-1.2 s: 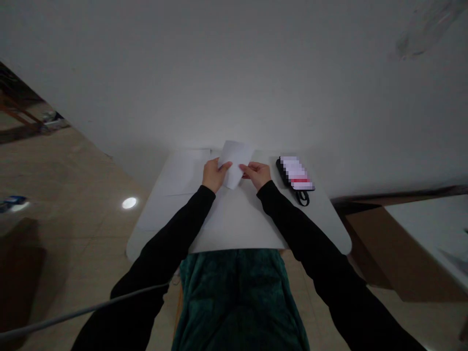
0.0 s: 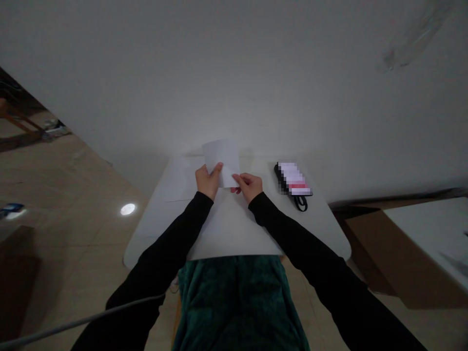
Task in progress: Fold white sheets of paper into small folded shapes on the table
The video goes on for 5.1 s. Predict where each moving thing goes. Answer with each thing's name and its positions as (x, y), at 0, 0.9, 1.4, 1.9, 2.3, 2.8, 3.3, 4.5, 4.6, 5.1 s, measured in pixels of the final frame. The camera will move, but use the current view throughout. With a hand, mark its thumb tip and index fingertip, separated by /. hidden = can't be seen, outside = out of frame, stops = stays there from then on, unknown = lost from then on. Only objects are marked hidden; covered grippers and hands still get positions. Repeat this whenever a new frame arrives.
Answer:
small folded white paper: (223, 163) (222, 162) (228, 167) (229, 162) (231, 172) (231, 188) (237, 181) (239, 176) (239, 176) (238, 180)
left hand: (221, 163)/(220, 164) (221, 162)/(219, 165) (224, 164)/(224, 169) (229, 173)/(227, 169) (226, 177)/(228, 171) (224, 182)/(225, 178) (237, 177)/(237, 181) (238, 171)/(228, 159) (236, 170)/(229, 161) (234, 167)/(230, 166)
right hand: (234, 173)/(234, 180) (236, 174)/(238, 176) (244, 174)/(237, 165) (246, 169)/(240, 171) (246, 172)/(240, 174) (247, 195)/(242, 190) (245, 167)/(246, 176) (250, 161)/(250, 163) (251, 160)/(250, 162) (244, 167)/(244, 165)

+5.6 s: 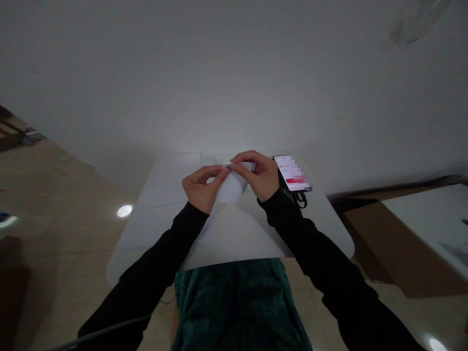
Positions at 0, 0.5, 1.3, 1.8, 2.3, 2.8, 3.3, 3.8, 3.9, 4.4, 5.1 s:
small folded white paper: (232, 184) (233, 186) (236, 187) (236, 190) (231, 181) (234, 184) (236, 184) (235, 197) (234, 198) (220, 193) (214, 188)
left hand: (229, 170)/(224, 169) (231, 172)/(227, 169) (232, 174)/(224, 163) (227, 170)/(225, 165) (220, 164)/(214, 156) (222, 167)/(216, 159) (224, 168)/(218, 164) (231, 180)/(231, 187) (232, 181)/(229, 191) (221, 177)/(218, 187) (212, 173)/(209, 184)
right hand: (232, 165)/(234, 164) (231, 164)/(235, 164) (232, 169)/(233, 169) (232, 166)/(233, 163) (240, 159)/(242, 158) (241, 159)/(243, 158) (242, 159)/(242, 159) (229, 173)/(232, 175) (228, 174)/(232, 176) (222, 182)/(228, 188) (220, 186)/(223, 193)

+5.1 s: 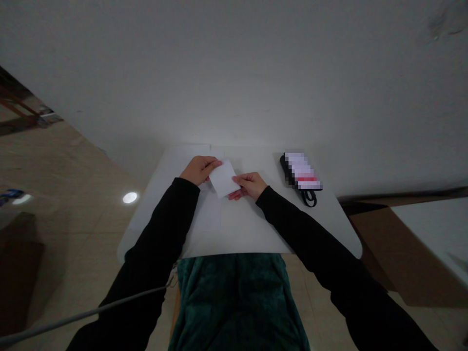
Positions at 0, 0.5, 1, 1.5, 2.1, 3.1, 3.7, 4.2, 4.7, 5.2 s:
small folded white paper: (223, 178) (232, 174) (239, 186) (245, 181) (248, 177) (226, 148) (232, 149) (231, 149) (229, 150) (227, 147)
left hand: (222, 164)/(218, 174) (225, 166)/(223, 175) (240, 174)/(239, 178) (236, 171)/(236, 175) (245, 186)/(243, 184) (238, 164)/(234, 167) (242, 168)/(238, 170) (243, 168)/(240, 169) (242, 166)/(241, 169) (239, 164)/(237, 168)
right hand: (228, 177)/(231, 184) (241, 166)/(243, 174) (241, 171)/(240, 174) (246, 165)/(247, 168) (252, 158)/(252, 156) (238, 168)/(240, 170) (242, 171)/(244, 171) (243, 172)/(246, 172) (243, 171)/(245, 171) (246, 160)/(245, 164)

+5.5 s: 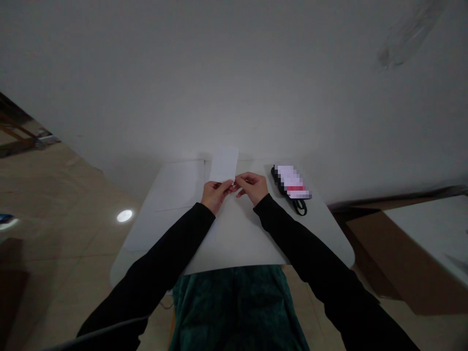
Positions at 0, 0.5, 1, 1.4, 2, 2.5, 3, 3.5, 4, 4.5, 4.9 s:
small folded white paper: (224, 164) (225, 165) (224, 169) (224, 169) (221, 168) (217, 168) (221, 169) (219, 166) (193, 160) (215, 166) (229, 170)
left hand: (234, 181)/(232, 183) (234, 183)/(232, 185) (234, 183)/(231, 184) (235, 183)/(231, 183) (232, 182)/(228, 180) (229, 179)/(228, 182) (230, 178)/(227, 182) (228, 177)/(225, 177) (210, 168)/(205, 169) (221, 174)/(216, 166) (232, 186)/(230, 171)
right hand: (235, 178)/(237, 181) (233, 179)/(237, 182) (233, 183)/(236, 185) (234, 183)/(235, 186) (231, 180)/(233, 183) (231, 179)/(231, 183) (230, 178)/(229, 182) (231, 177)/(229, 181) (245, 172)/(245, 175) (243, 175)/(240, 172) (236, 174)/(236, 178)

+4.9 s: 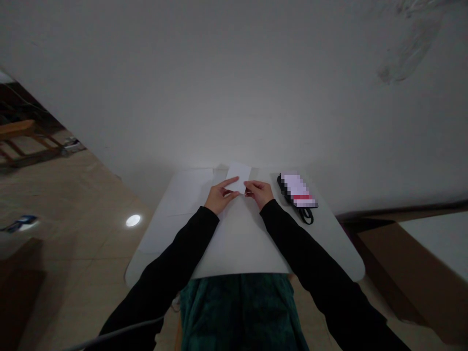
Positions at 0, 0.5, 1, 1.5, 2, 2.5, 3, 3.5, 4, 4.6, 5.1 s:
small folded white paper: (238, 178) (239, 181) (232, 179) (241, 192) (238, 204) (233, 206) stops
left hand: (241, 193)/(239, 179) (230, 183)/(231, 185) (221, 184)/(221, 187) (237, 193)/(231, 196) (229, 215)/(237, 215) (227, 232)/(236, 227) (227, 231)/(237, 219) (227, 232)/(239, 213) (228, 232)/(239, 213) (228, 230)/(240, 213) (227, 226)/(240, 215)
right hand: (244, 182)/(244, 186) (251, 181)/(248, 178) (239, 192)/(235, 189) (248, 195)/(240, 193) (253, 221)/(246, 222) (245, 208)/(245, 210) (242, 206)/(243, 203) (241, 205)/(242, 205) (240, 205)/(239, 205) stops

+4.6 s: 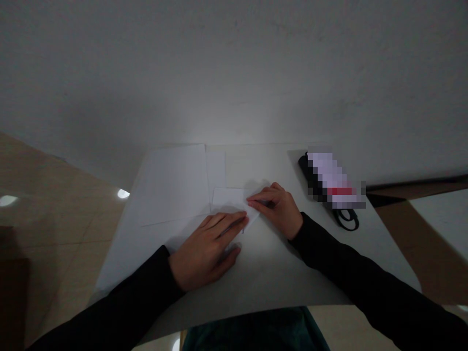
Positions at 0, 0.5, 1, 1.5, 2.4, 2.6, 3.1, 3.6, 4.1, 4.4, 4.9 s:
small folded white paper: (234, 206) (235, 206) (239, 206) (242, 209) (249, 209) (248, 208) (246, 221) (249, 217) stops
left hand: (237, 248)/(253, 222) (234, 241)/(252, 224) (249, 226)/(249, 228) (248, 227)/(250, 227) (245, 236)/(253, 227) (233, 251)/(262, 228) (227, 241)/(253, 236) (239, 238)/(251, 239) (244, 236)/(241, 236) (244, 224)/(233, 226) (245, 220)/(232, 222)
right hand: (248, 203)/(246, 203) (247, 203)/(245, 204) (247, 203)/(245, 205) (251, 203)/(250, 204) (275, 219)/(261, 210) (277, 214)/(262, 207) (271, 224)/(257, 217) (268, 239)/(253, 235) (270, 254)/(254, 248) stops

